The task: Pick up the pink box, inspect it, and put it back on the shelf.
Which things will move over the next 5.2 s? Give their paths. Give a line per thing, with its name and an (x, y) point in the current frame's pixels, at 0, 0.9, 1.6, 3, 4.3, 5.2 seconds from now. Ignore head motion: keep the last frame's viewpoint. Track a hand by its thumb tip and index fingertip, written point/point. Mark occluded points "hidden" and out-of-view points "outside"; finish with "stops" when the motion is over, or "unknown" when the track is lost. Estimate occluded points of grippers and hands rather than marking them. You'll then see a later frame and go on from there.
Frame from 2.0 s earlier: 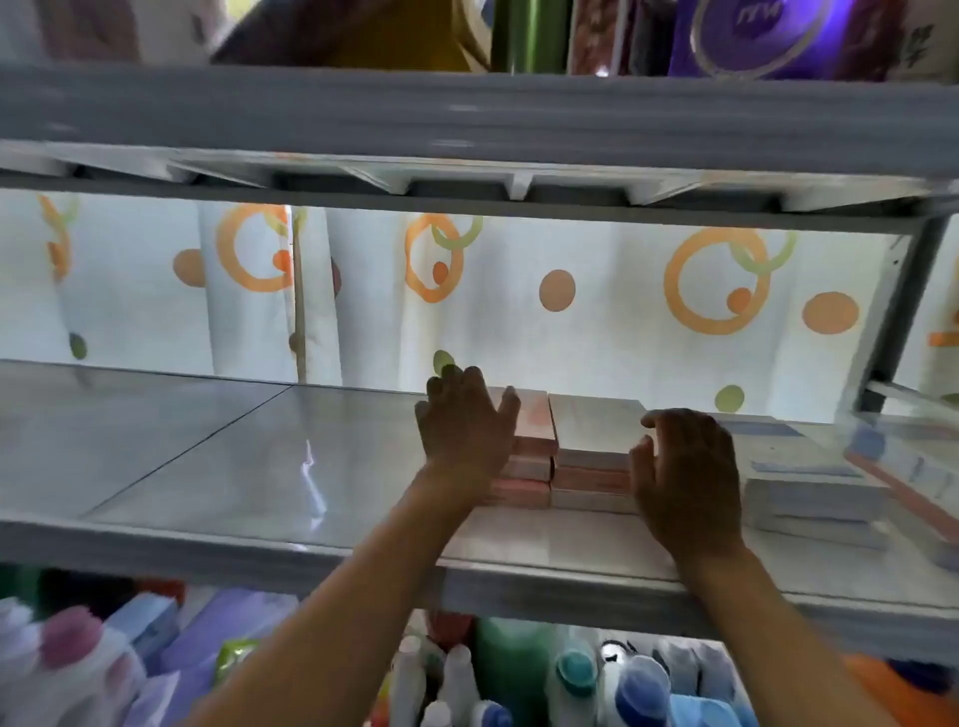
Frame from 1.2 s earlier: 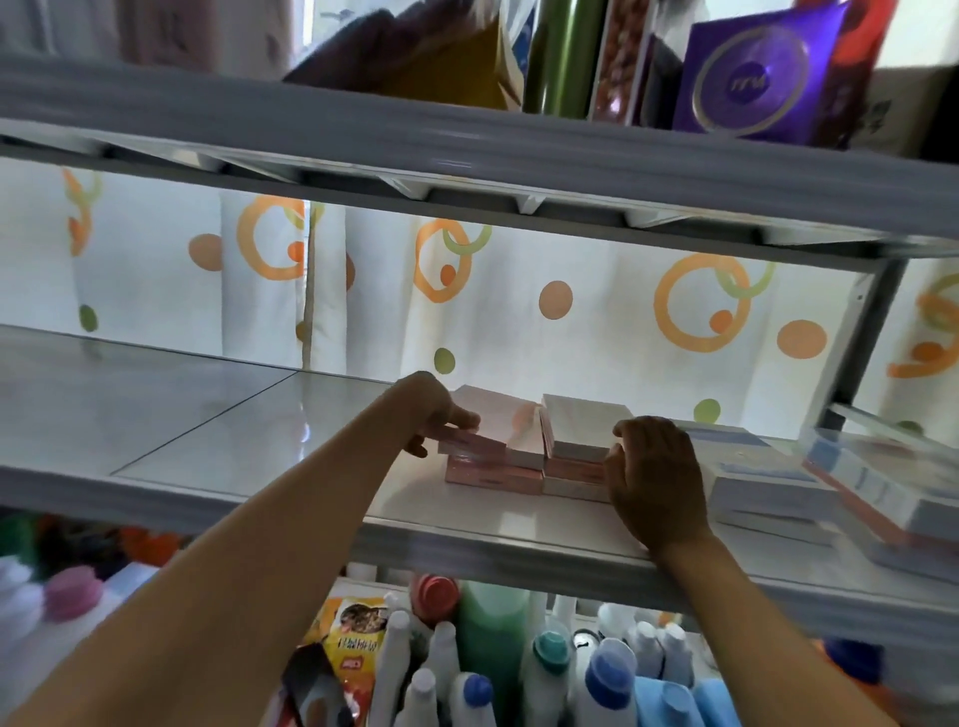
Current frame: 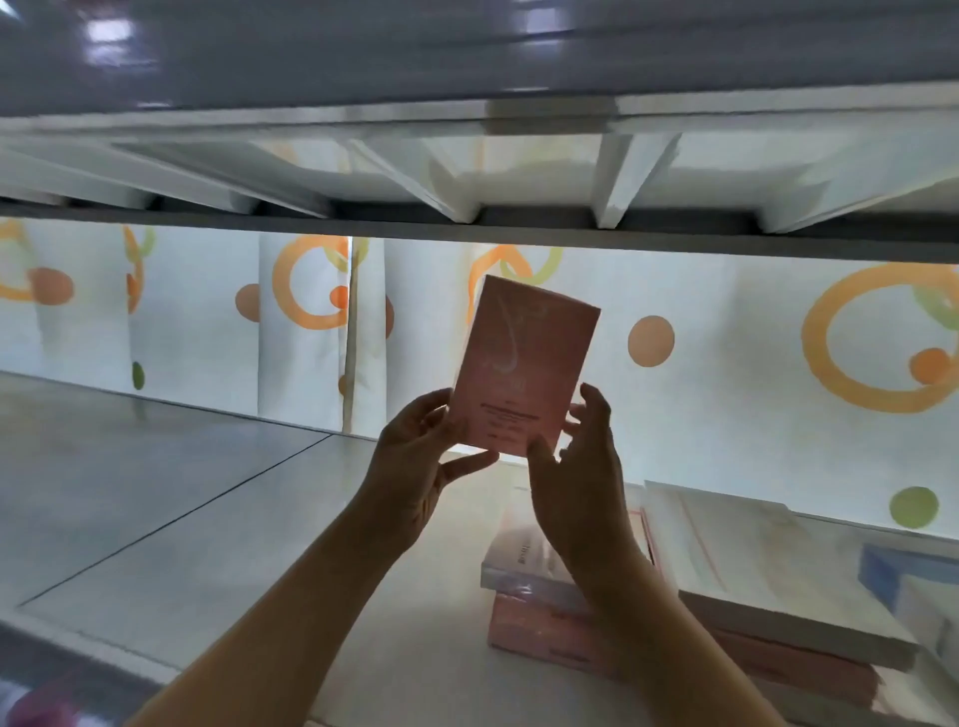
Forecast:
pink box: (523, 367) (495, 390) (510, 407) (485, 418) (366, 559) outside
left hand: (474, 413)/(475, 396) (525, 423)/(504, 385) (447, 402)/(454, 403) (426, 391)/(440, 388) (320, 507)/(317, 520) (585, 599)/(503, 599)
right hand: (523, 426)/(567, 377) (488, 464)/(500, 425) (532, 435)/(528, 417) (501, 463)/(493, 419) (518, 508)/(504, 504) (620, 627)/(599, 612)

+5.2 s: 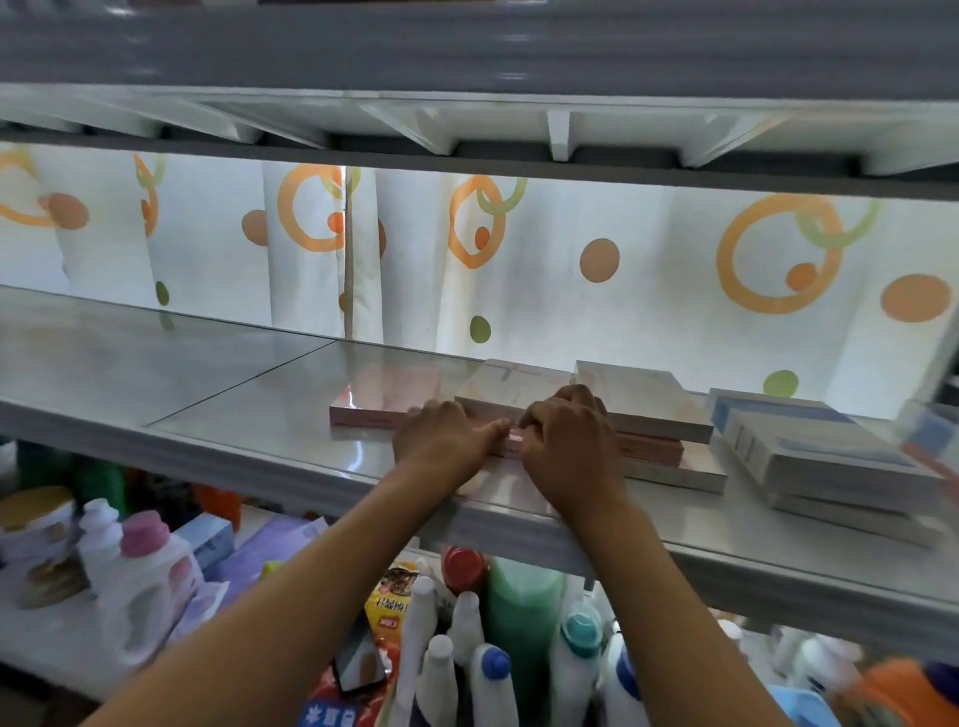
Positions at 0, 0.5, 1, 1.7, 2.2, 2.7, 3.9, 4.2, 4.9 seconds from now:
pink box: (506, 441) (501, 433) (491, 412) (487, 335) (502, 349) (503, 348) (556, 371) (538, 377) (521, 367)
flat white box with crossed lines: (512, 388) (515, 380) (513, 380) (479, 385) stops
left hand: (516, 414)/(467, 426) (504, 430)/(465, 425) (450, 395)/(443, 389) (453, 347)/(421, 319) (482, 396)/(466, 363) (488, 398)/(475, 367) (555, 392)/(566, 369) (509, 419)/(507, 383) (499, 420)/(498, 388)
right hand: (534, 424)/(524, 422) (539, 419)/(532, 419) (560, 376)/(538, 403) (541, 384)/(534, 419) (542, 407)/(530, 397) (541, 396)/(544, 380) (565, 367)/(526, 402) (562, 373)/(540, 405) (579, 373)/(552, 387)

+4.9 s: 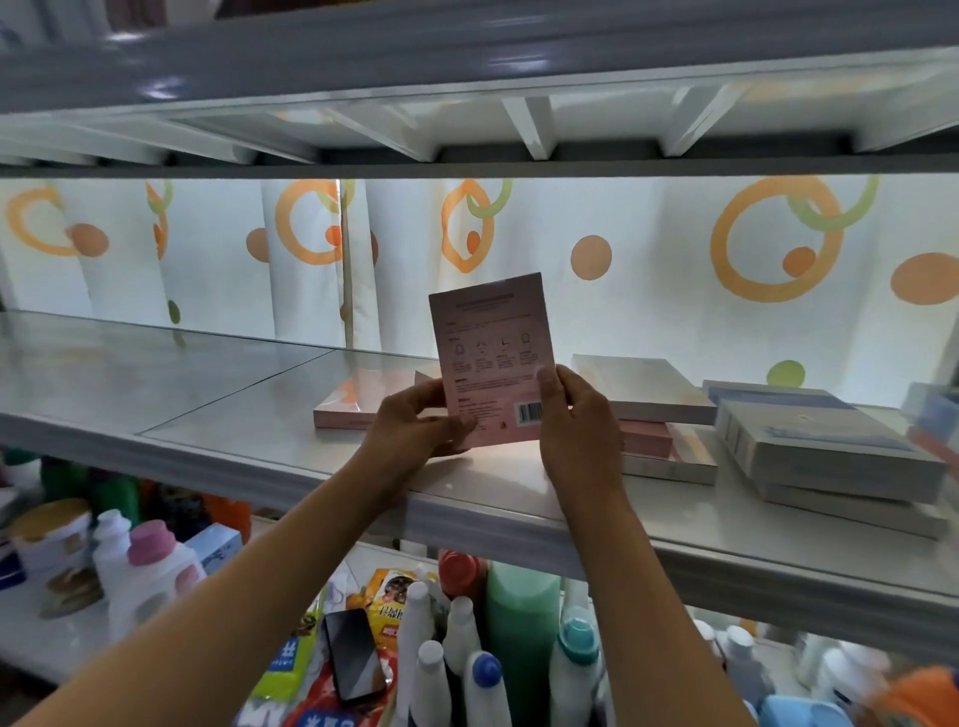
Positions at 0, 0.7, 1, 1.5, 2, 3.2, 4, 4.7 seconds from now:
pink box: (494, 361) (484, 351) (487, 342) (484, 348) (480, 354) (361, 387) (373, 383) (373, 383)
left hand: (474, 416)/(472, 384) (444, 380)/(455, 366) (448, 383)/(464, 361) (468, 400)/(480, 364) (460, 389)/(445, 363) (319, 386)/(323, 378) (319, 382)/(319, 369) (522, 381)/(524, 424)
right hand: (550, 364)/(527, 381) (463, 413)/(502, 363) (449, 415)/(496, 364) (460, 412)/(469, 379) (475, 403)/(484, 370) (404, 370)/(405, 412) (421, 394)/(412, 406) (649, 420)/(647, 395)

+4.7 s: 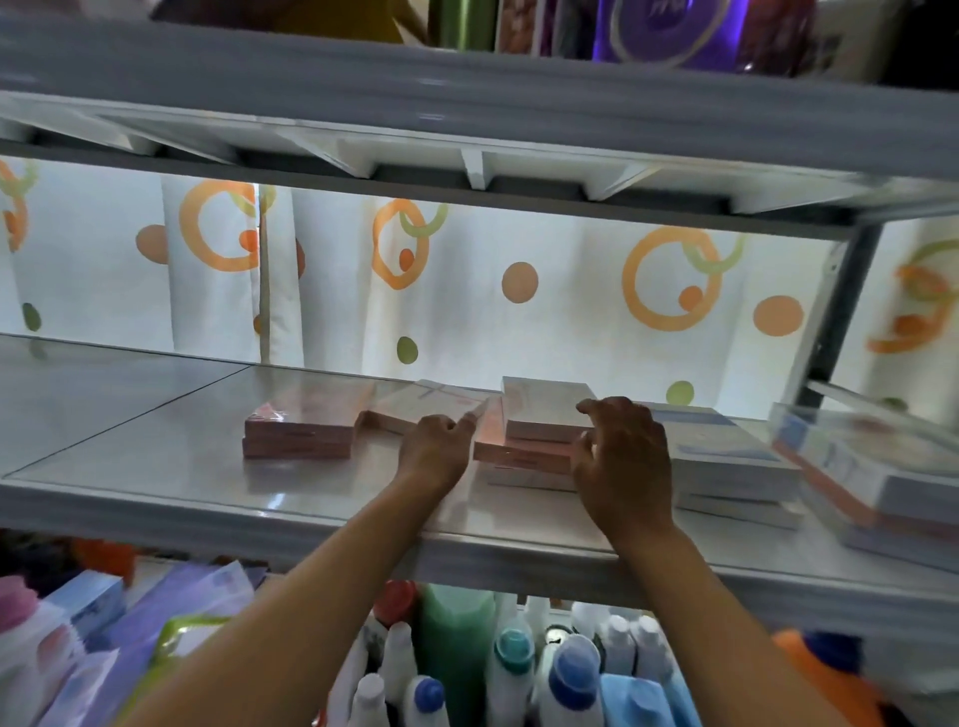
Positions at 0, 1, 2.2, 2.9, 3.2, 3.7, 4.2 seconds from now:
pink box: (517, 447) (456, 386) (513, 367) (526, 347) (481, 357) (500, 343) (525, 353)
flat white box with red stripe: (547, 408) (554, 401) (583, 434) stops
left hand: (469, 407)/(469, 447) (407, 380)/(388, 381) (452, 385)/(456, 378) (526, 391)/(495, 371) (476, 384)/(481, 373) (487, 388)/(475, 370) (502, 389)/(487, 356)
right hand: (585, 442)/(583, 419) (573, 441)/(569, 436) (503, 419)/(529, 390) (486, 424)/(536, 350) (479, 428)/(517, 356) (506, 420)/(551, 373) (517, 422)/(538, 396)

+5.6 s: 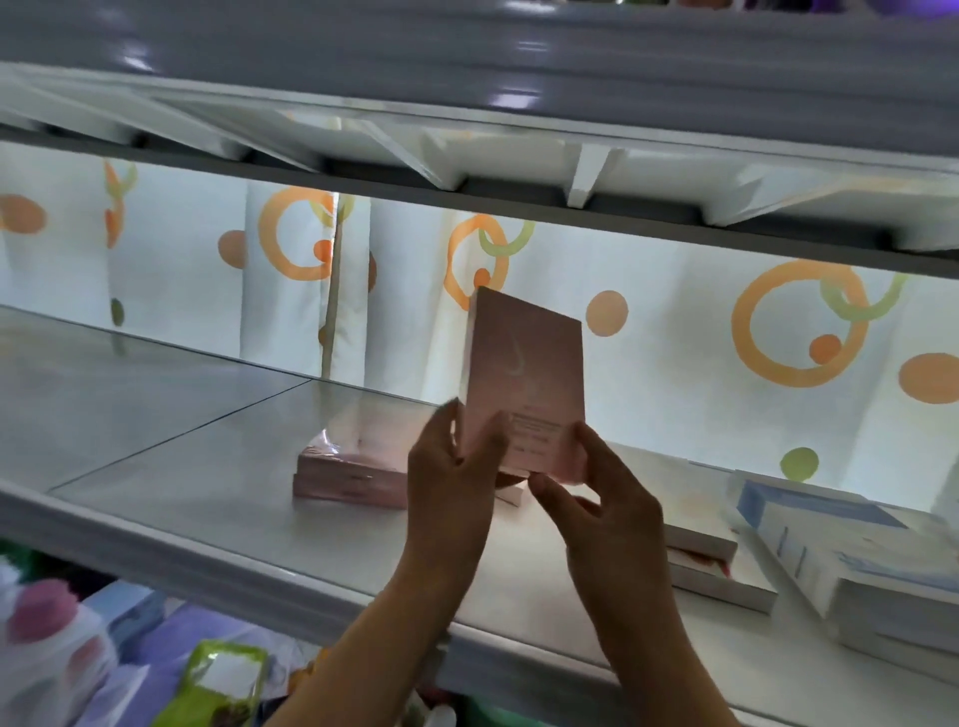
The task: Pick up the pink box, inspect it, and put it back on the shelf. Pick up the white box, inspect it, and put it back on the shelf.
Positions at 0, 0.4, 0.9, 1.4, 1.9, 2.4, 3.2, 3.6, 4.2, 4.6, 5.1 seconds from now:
pink box: (523, 385) (417, 364) (390, 419) (377, 425) stops
left hand: (513, 408)/(497, 396) (396, 386)/(383, 349) (346, 389)/(352, 380) (385, 436)/(357, 399) (378, 477)/(357, 422) (373, 464)/(323, 370) (794, 598)/(793, 492) outside outside outside outside
right hand: (532, 473)/(562, 415) (418, 418)/(458, 382) (395, 452)/(416, 428) (394, 471)/(412, 431) (414, 466)/(411, 437) (420, 468)/(414, 445) (897, 649)/(880, 583) outside outside outside outside

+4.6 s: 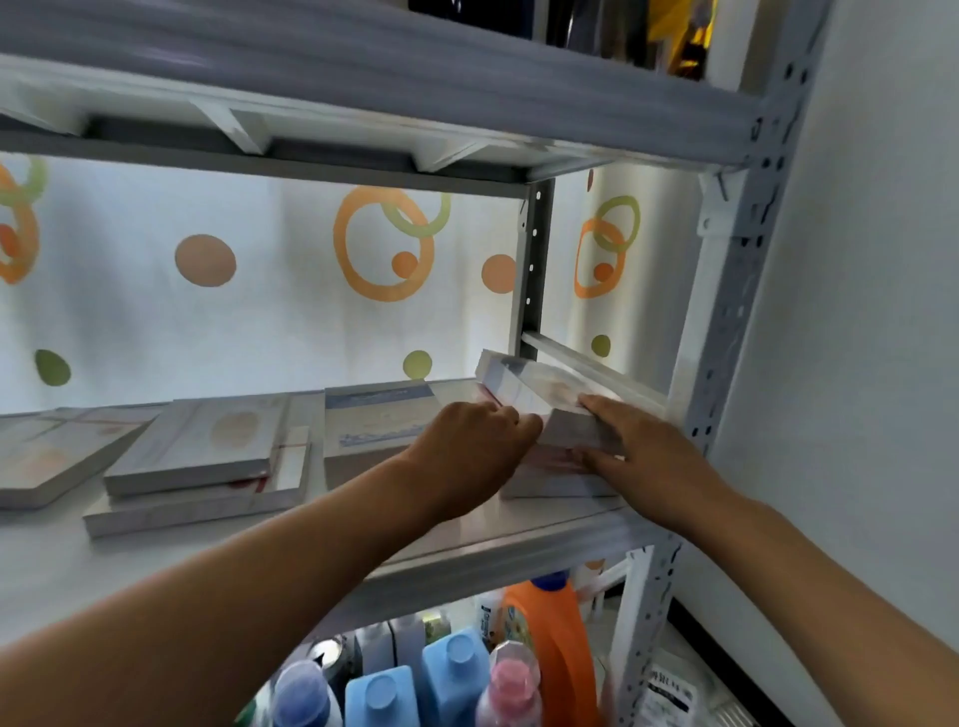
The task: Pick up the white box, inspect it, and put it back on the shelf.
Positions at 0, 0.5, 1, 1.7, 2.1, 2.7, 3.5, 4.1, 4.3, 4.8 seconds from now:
pink box: (547, 453) (462, 357) (311, 360) (126, 384) (122, 399) (106, 397) (29, 444) (34, 450) (76, 436) outside
white and blue box: (551, 397) (552, 430) (549, 414) stops
left hand: (533, 448)/(544, 413) (394, 401)/(402, 391) (238, 438)/(248, 405) (61, 470)/(40, 417) (100, 479)/(51, 450) (89, 449)/(51, 406) outside/(26, 429) outside/(50, 435) (3, 400)/(79, 429) outside/(31, 442)
right hand: (572, 447)/(575, 390) (558, 462)/(560, 413) (366, 380)/(349, 385) (164, 447)/(191, 409) (176, 447)/(187, 411) (119, 456)/(165, 415) (37, 496)/(119, 406) (102, 475)/(110, 440) (135, 453)/(142, 425) outside

